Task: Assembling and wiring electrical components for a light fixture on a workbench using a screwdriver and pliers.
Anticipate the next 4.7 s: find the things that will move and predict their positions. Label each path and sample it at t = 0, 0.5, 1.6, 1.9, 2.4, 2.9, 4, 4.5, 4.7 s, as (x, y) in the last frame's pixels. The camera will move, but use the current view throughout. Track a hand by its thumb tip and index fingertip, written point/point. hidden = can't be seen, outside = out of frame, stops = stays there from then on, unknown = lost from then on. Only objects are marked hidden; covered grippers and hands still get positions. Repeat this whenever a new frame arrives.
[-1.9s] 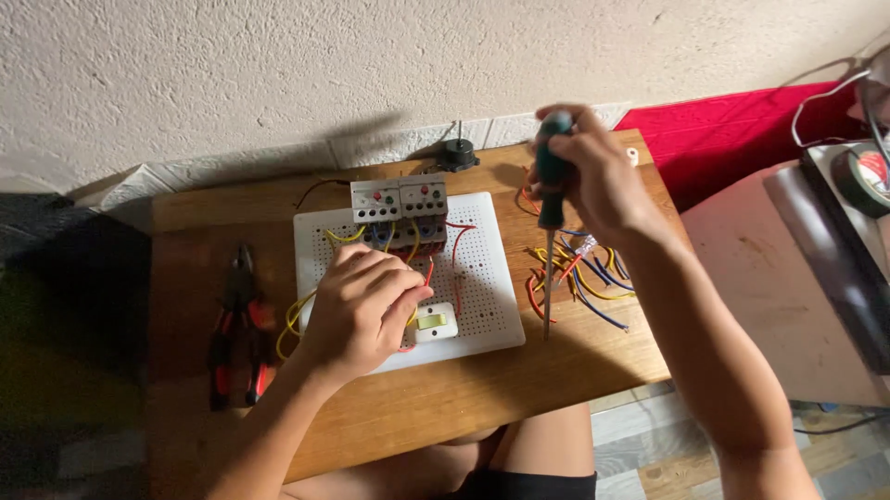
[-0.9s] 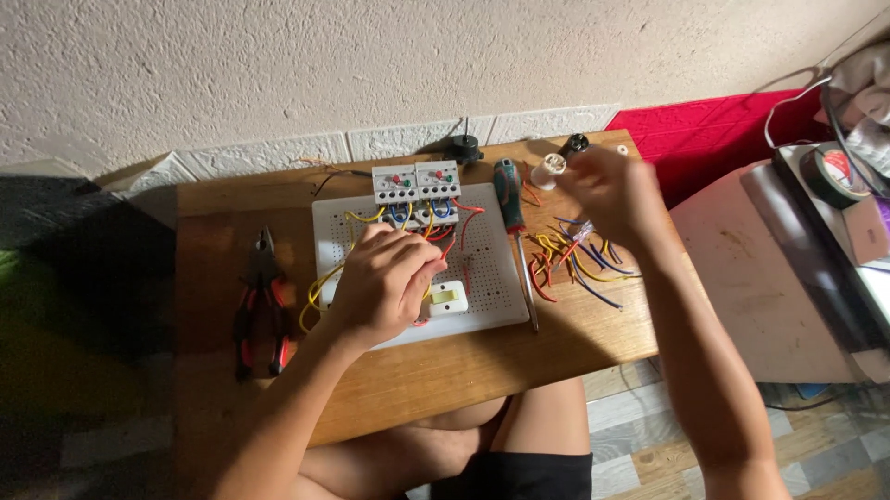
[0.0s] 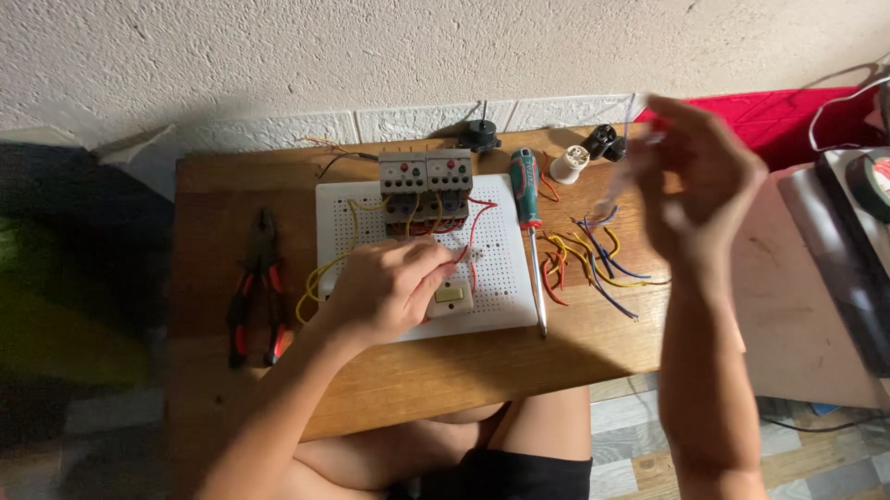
clear tester screwdriver with red cap: (612, 194) (502, 218) (499, 216) (494, 220) (497, 222) (513, 224) (543, 238) stops
left hand: (451, 268)/(447, 267) (449, 270)/(450, 277) (449, 267)/(449, 274) (448, 268)/(450, 272) (444, 265)/(446, 273) (440, 275)/(444, 286) (465, 287)/(474, 291) (465, 276)/(478, 277) (464, 286)/(473, 285)
right hand: (639, 144)/(641, 106) (508, 196)/(513, 161) (495, 208)/(502, 182) (497, 215)/(494, 190) (498, 216)/(499, 192) (520, 195)/(504, 182) (524, 197)/(520, 175) stops

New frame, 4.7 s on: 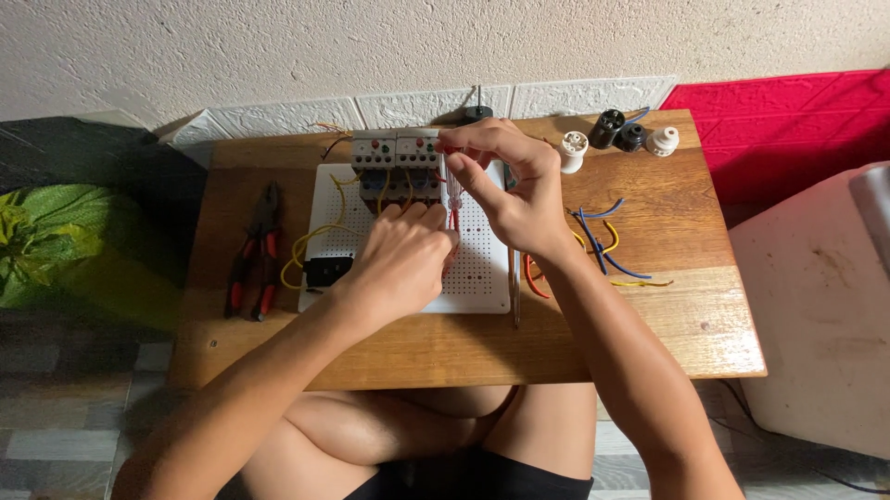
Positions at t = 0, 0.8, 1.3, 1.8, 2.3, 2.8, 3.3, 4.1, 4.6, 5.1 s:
clear tester screwdriver with red cap: (453, 193) (448, 190) (446, 196) (441, 194) (447, 192) (447, 191) (446, 190) stops
left hand: (423, 257)/(439, 258) (453, 267)/(452, 257) (450, 260)/(450, 262) (451, 261)/(449, 265) (451, 263)/(450, 269) (452, 265)/(450, 269) (451, 259)/(451, 264) (456, 248)/(454, 252) (455, 250)/(454, 250) (451, 254)/(456, 252)
right hand: (446, 156)/(439, 134) (443, 153)/(437, 138) (434, 167)/(442, 140) (439, 164)/(429, 136) (439, 160)/(437, 130) (456, 149)/(442, 132) (456, 152)/(442, 136) (423, 181)/(425, 159) (423, 185)/(431, 156) (440, 163)/(448, 144)

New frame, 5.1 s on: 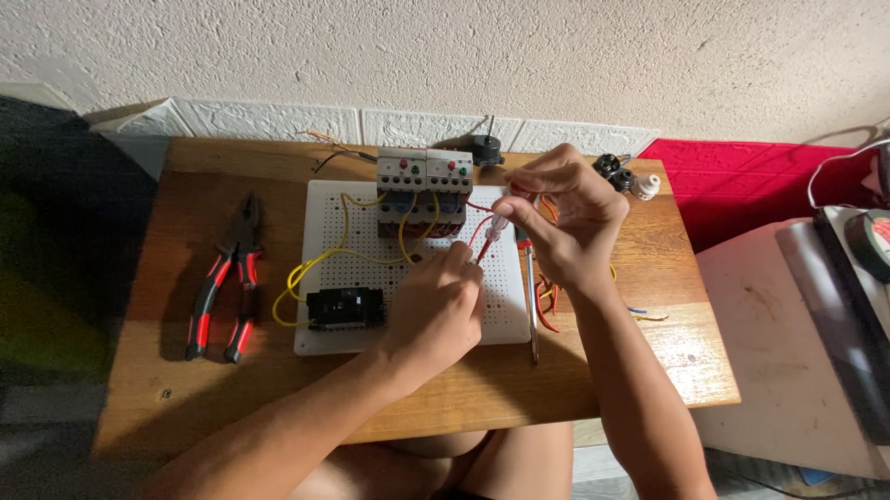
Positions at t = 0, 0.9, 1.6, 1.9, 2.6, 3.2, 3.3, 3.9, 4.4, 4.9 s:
right hand: (499, 197)/(511, 178) (499, 213)/(516, 196) (501, 208)/(515, 192) (495, 214)/(504, 199) (491, 220)/(503, 203) (504, 211)/(509, 195) (496, 216)/(507, 198) (486, 226)/(497, 209) stops

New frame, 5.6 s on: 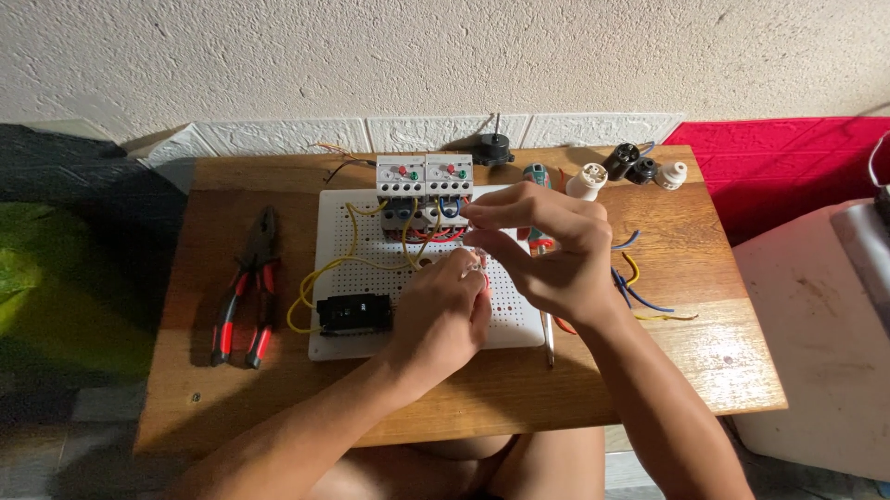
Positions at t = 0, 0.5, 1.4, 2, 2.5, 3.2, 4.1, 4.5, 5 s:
clear tester screwdriver with red cap: (481, 239) (494, 236) (494, 235) (501, 235) (612, 220) (564, 230) (545, 224) (533, 221) hidden
short red wire: hidden hidden hidden hidden hidden hidden (463, 284) (443, 262) (464, 261)
left hand: (487, 286)/(481, 292) (489, 287)/(482, 289) (489, 286)/(485, 290) (491, 288)/(484, 293) (490, 303)/(477, 296) (481, 297)/(478, 300) (354, 192)/(361, 201) (405, 219)/(415, 228) (422, 236)/(445, 250)
right hand: (464, 233)/(469, 223) (480, 215)/(487, 203) (484, 229)/(483, 210) (485, 221)/(488, 202) (611, 152)/(621, 133) (557, 188)/(562, 173) (471, 281)/(457, 256) (442, 266)/(421, 274) (456, 243)/(443, 239)

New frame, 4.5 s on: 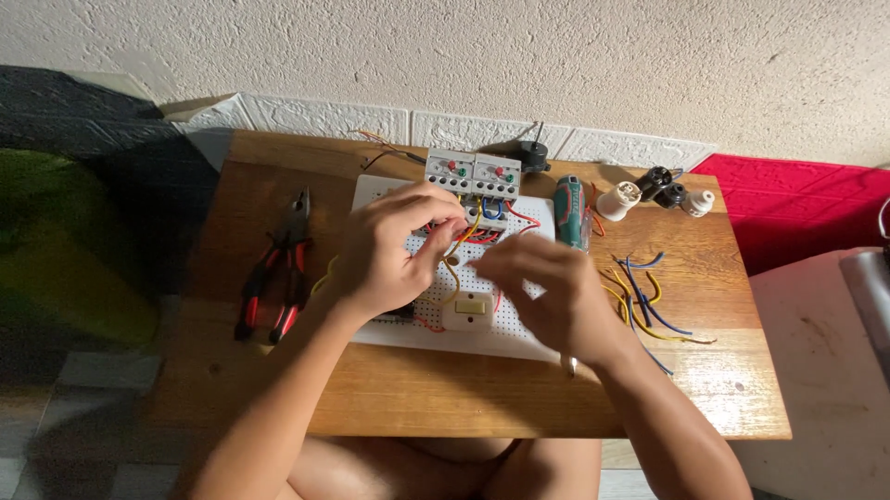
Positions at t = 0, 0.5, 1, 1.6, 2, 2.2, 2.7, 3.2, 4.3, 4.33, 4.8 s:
short red wire: (489, 264) (508, 266) (510, 266) (513, 270) (511, 273) (511, 273) (512, 273) (529, 271) (557, 258) (558, 257) (551, 239)
left hand: (457, 217)/(465, 228) (468, 236)/(488, 253) (474, 254)/(476, 265) (460, 231)/(468, 252) (467, 246)/(473, 266) (469, 259)/(478, 270) (470, 247)/(476, 260) (487, 249)/(485, 255) (470, 243)/(478, 225) (470, 242)/(478, 224) (480, 241)/(478, 218)
right hand: (487, 268)/(466, 274) (501, 247)/(492, 241) (502, 248)/(492, 243) (502, 245)/(491, 240) (498, 255)/(486, 256) (496, 255)/(487, 256) (499, 253)/(490, 250) (516, 246)/(506, 244) (541, 246)/(542, 219) (542, 245)/(543, 219) (545, 226)/(530, 226)

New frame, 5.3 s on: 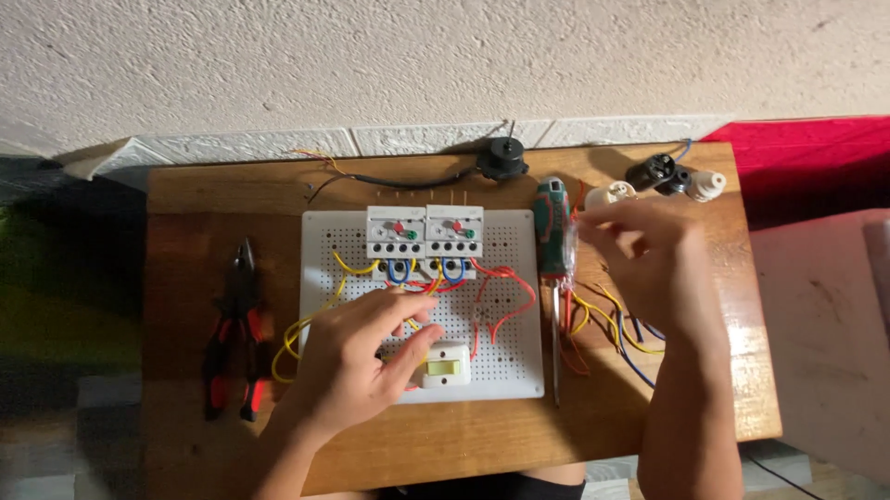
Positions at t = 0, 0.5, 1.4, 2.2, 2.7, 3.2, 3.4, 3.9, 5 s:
clear tester screwdriver with red cap: (570, 260) (571, 248) (622, 254) (454, 309) (437, 301) (460, 320) (474, 317) (446, 307) (471, 321)
short red wire: (531, 296) (531, 296) (531, 296) (531, 296) (541, 304) (514, 309) (511, 313) (512, 318) (515, 320)
left hand: (435, 330)/(432, 308) (430, 330)/(438, 312) (433, 346)/(439, 328) (449, 317)/(452, 276) (427, 308)/(420, 259) (450, 322)/(416, 253) (469, 324)/(477, 285) (449, 318)/(435, 281) (470, 329)/(482, 314)
right hand: (579, 234)/(576, 224) (561, 263)/(588, 244) (601, 275)/(623, 264) (516, 320)/(532, 288) (545, 282)/(534, 274) (505, 288)/(491, 293) (505, 292)/(490, 296) stops

